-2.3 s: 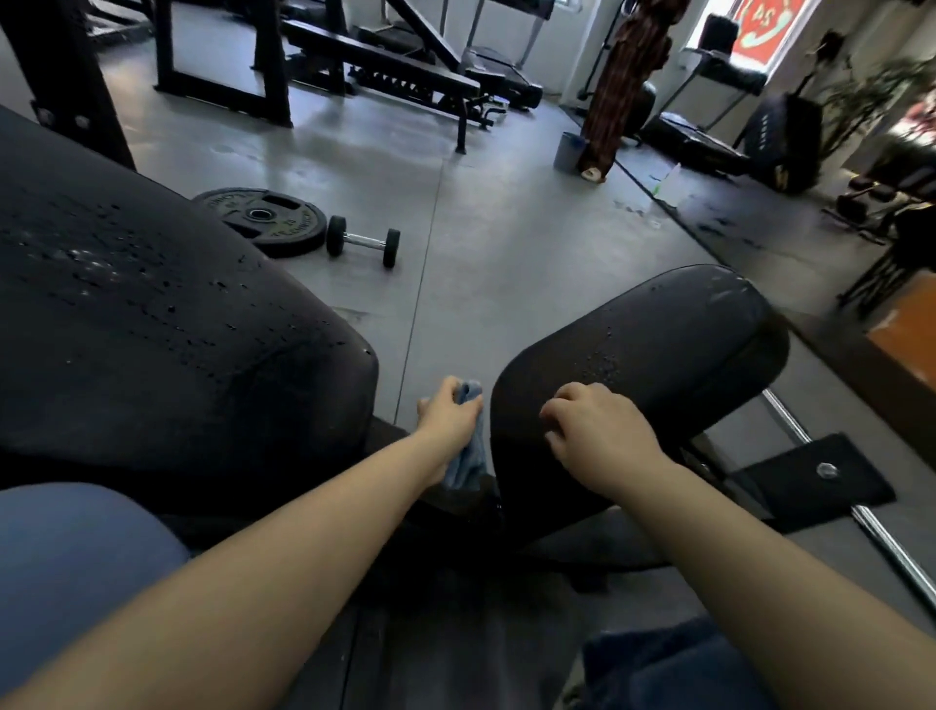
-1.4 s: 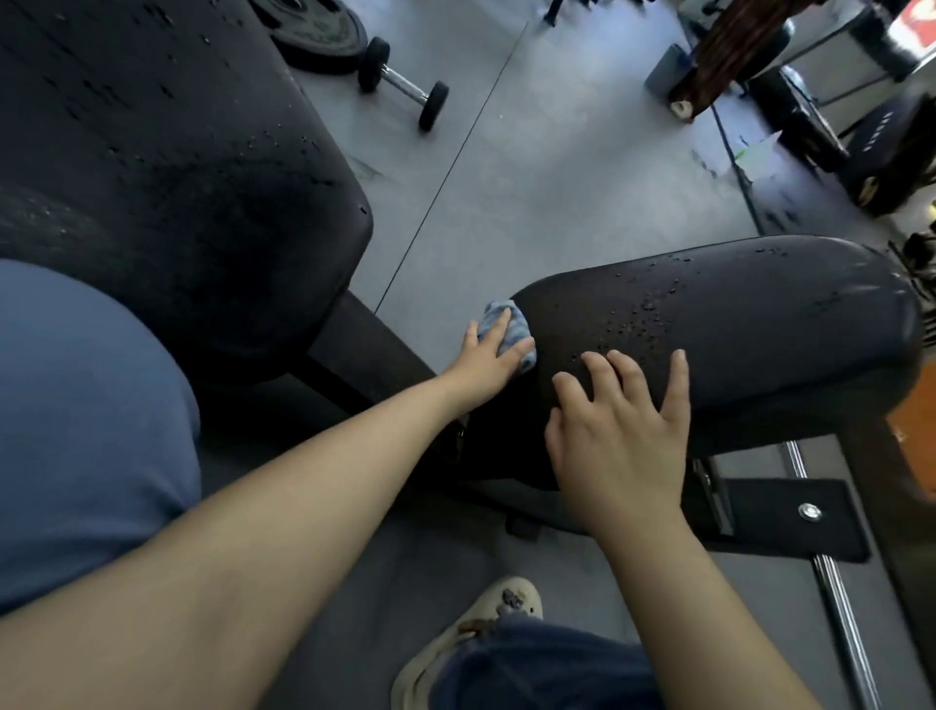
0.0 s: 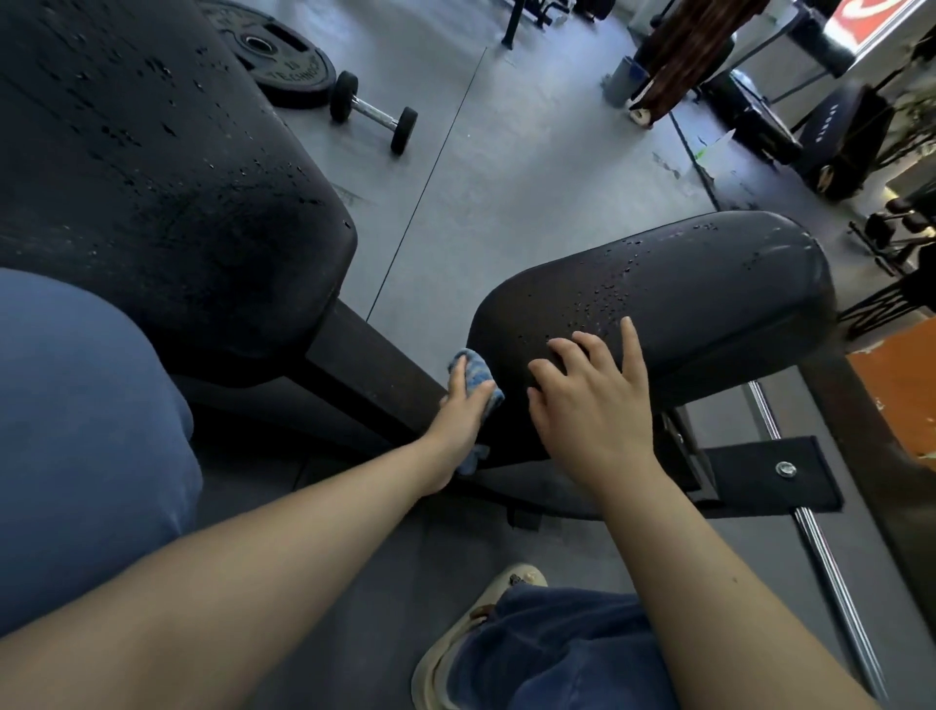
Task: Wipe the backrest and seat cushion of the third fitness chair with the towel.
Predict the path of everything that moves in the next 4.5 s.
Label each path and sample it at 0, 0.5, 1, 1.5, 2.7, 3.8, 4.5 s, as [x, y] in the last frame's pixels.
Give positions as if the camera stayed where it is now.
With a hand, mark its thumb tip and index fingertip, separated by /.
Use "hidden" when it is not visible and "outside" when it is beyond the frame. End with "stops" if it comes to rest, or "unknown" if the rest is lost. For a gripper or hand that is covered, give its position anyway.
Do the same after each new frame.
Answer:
blue patterned towel: [475, 398] [488, 402] [584, 353] [760, 258] [539, 383] [793, 300] [766, 317]
left hand: [491, 378]/[465, 349] [547, 444]/[509, 374] [612, 412]/[650, 339] [784, 313]/[842, 238] [488, 458]/[584, 418] [694, 362]/[724, 313] [604, 389]/[718, 336]
right hand: [544, 391]/[550, 382] [583, 378]/[574, 365] [704, 354]/[732, 291] [820, 334]/[831, 297] [643, 405]/[660, 379] [757, 279]/[846, 282] [813, 289]/[871, 308]

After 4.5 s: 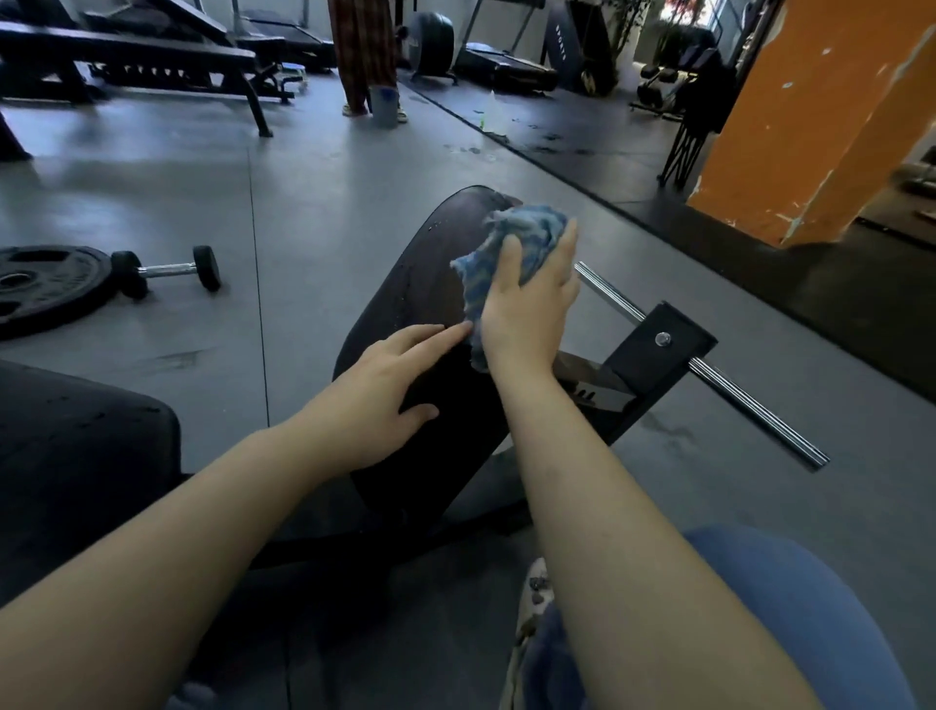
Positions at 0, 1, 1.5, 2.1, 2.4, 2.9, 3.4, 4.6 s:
blue patterned towel: [507, 271] [445, 392] [417, 455] [411, 441] [413, 444] [383, 441] [469, 307] [495, 239]
left hand: [434, 407]/[472, 315] [335, 517]/[390, 439] [305, 527]/[361, 460] [260, 518]/[319, 470] [253, 513]/[311, 462] [248, 461]/[302, 402] [363, 372]/[358, 281] [481, 174]/[488, 145]
right hand: [513, 235]/[569, 217] [409, 392]/[492, 369] [364, 466]/[454, 439] [388, 475]/[414, 404] [397, 507]/[378, 444] [357, 518]/[339, 481] [455, 350]/[448, 309] [473, 225]/[452, 180]

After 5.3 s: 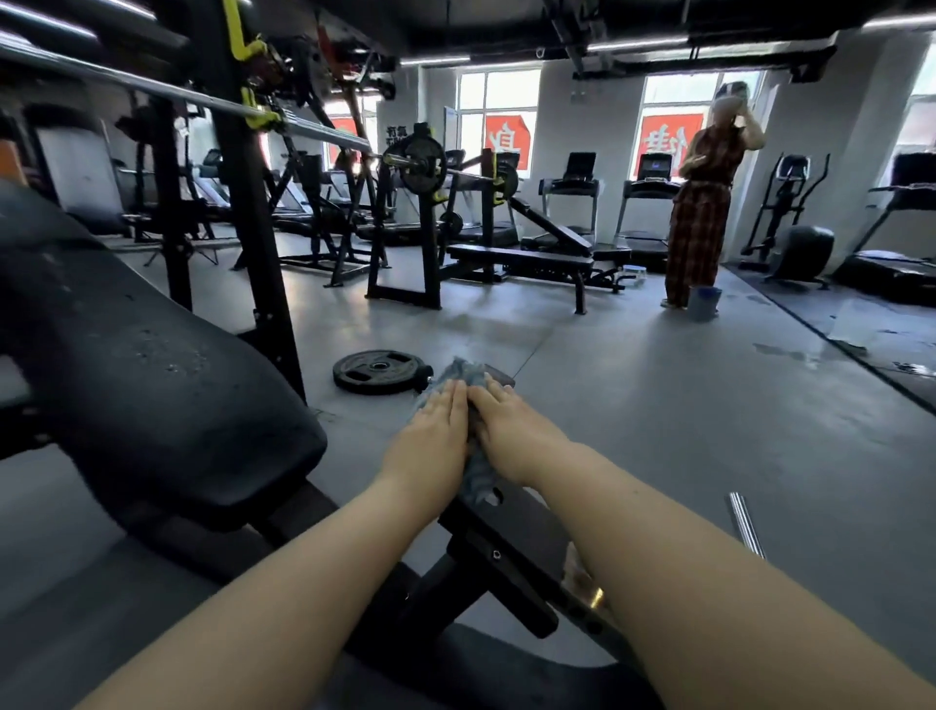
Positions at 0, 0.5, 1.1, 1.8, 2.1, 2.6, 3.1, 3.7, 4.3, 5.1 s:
blue patterned towel: [465, 417] [498, 412] [482, 411] [479, 405] [499, 398] [498, 389] [484, 391] [494, 390] [473, 395] [455, 416]
left hand: [468, 431]/[454, 368] [504, 383]/[483, 337] [489, 412]/[458, 359] [483, 416]/[460, 387] [494, 392]/[471, 351] [491, 392]/[478, 371] [492, 397]/[466, 361] [501, 384]/[469, 355] [474, 388]/[448, 366] [463, 417]/[433, 393]
right hand: [466, 421]/[457, 381] [493, 370]/[478, 357] [482, 388]/[453, 367] [489, 401]/[456, 368] [505, 395]/[466, 359] [517, 411]/[488, 361] [538, 413]/[504, 385] [535, 390]/[508, 370] [480, 401]/[457, 386] [451, 422]/[437, 431]

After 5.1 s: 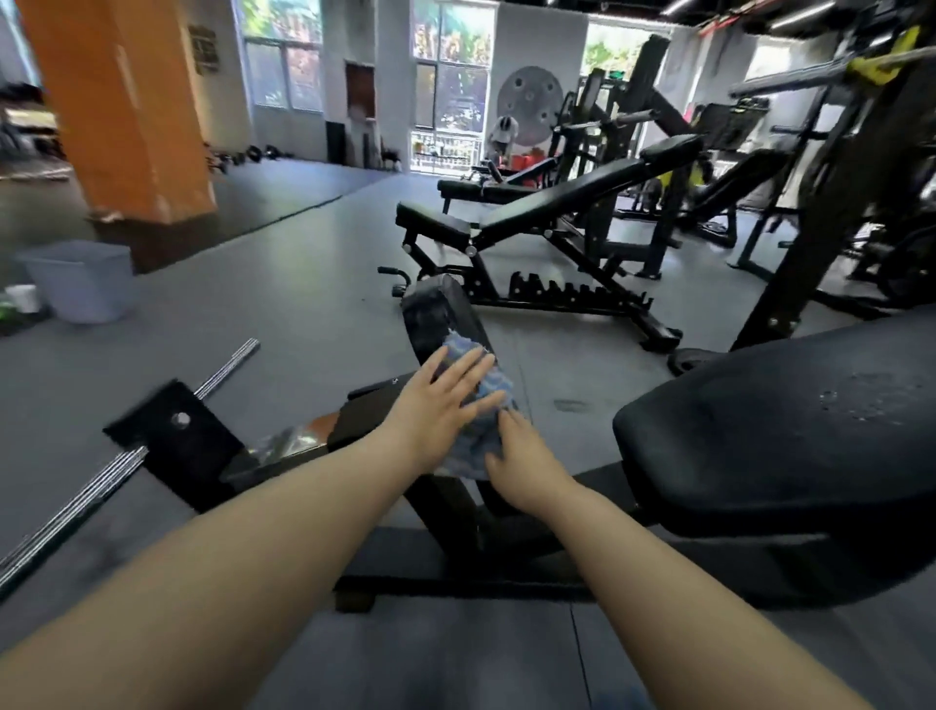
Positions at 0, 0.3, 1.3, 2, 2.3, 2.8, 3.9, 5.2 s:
blue patterned towel: [472, 403] [449, 383] [467, 429] [487, 449] [474, 398] [506, 498] [448, 337] [502, 471]
left hand: [468, 425]/[508, 379] [419, 422]/[438, 358] [404, 378]/[414, 340] [458, 419]/[428, 358] [450, 427]/[429, 361] [443, 425]/[439, 359] [434, 331]/[406, 294] [505, 464]/[443, 440]
right hand: [489, 449]/[489, 413] [455, 420]/[479, 358] [474, 443]/[459, 391] [475, 472]/[487, 413] [457, 412]/[480, 354] [535, 540]/[531, 466] [450, 376]/[441, 325] [551, 495]/[516, 433]

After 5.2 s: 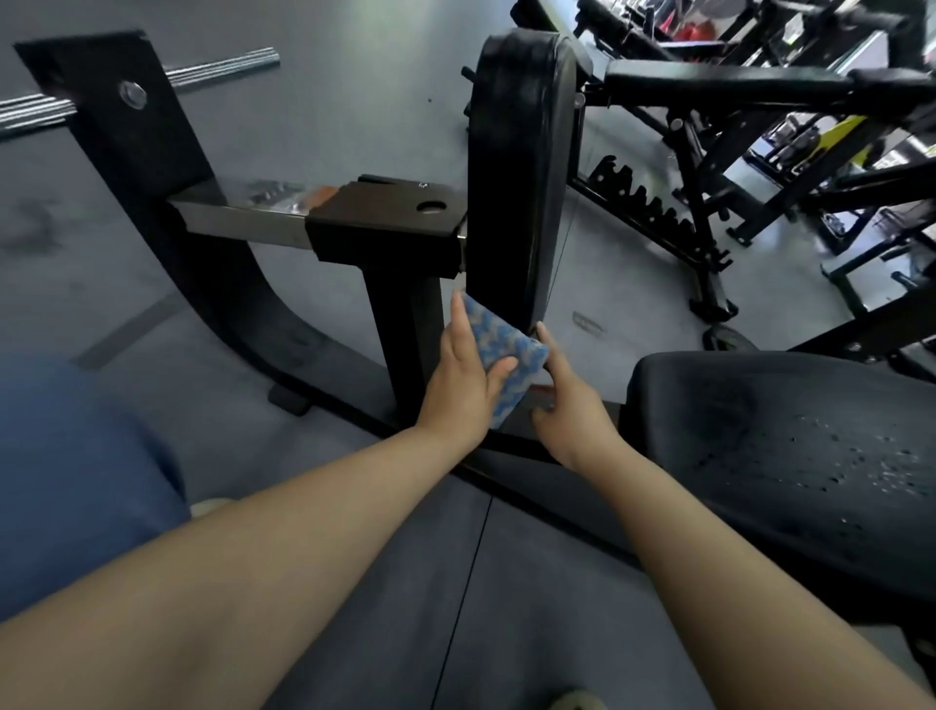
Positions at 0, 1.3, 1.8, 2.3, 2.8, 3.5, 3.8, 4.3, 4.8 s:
blue patterned towel: [502, 356] [475, 371] [539, 351] [520, 366] [509, 357] [520, 342] [511, 362] [507, 368] [516, 346]
left hand: [509, 350]/[452, 285] [477, 385]/[470, 299] [533, 371]/[547, 348] [523, 412]/[568, 342] [501, 381]/[559, 330] [445, 382]/[503, 333] [499, 362]/[558, 316] [500, 361]/[573, 324] [508, 298]/[548, 300]
right hand: [541, 408]/[540, 322] [510, 408]/[523, 364] [578, 407]/[572, 375] [543, 381]/[542, 353] [535, 334]/[543, 330] [541, 316]/[549, 316] [535, 351]/[541, 350] [521, 349]/[499, 353] [541, 326]/[541, 324]

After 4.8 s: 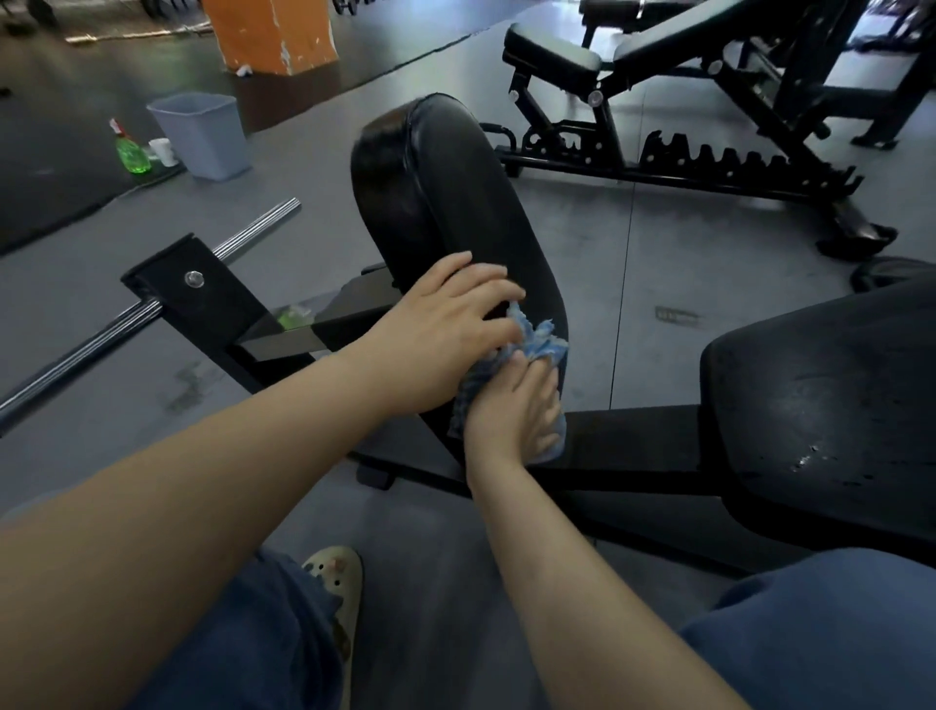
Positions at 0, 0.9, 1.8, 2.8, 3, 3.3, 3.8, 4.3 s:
blue patterned towel: [515, 381] [424, 181] [469, 172] [537, 290] [545, 311] [510, 254] [531, 272] [538, 319]
left hand: [461, 344]/[511, 331] [363, 153]/[394, 147] [425, 210]/[434, 168] [424, 385]/[471, 291] [429, 386]/[480, 281] [430, 376]/[481, 272] [432, 373]/[480, 272] [431, 372]/[475, 277]
right hand: [527, 354]/[543, 349] [389, 94]/[400, 74] [441, 89]/[458, 103] [530, 252]/[545, 248] [540, 270]/[552, 272] [511, 217]/[524, 194] [528, 233]/[534, 234] [544, 277]/[554, 270]

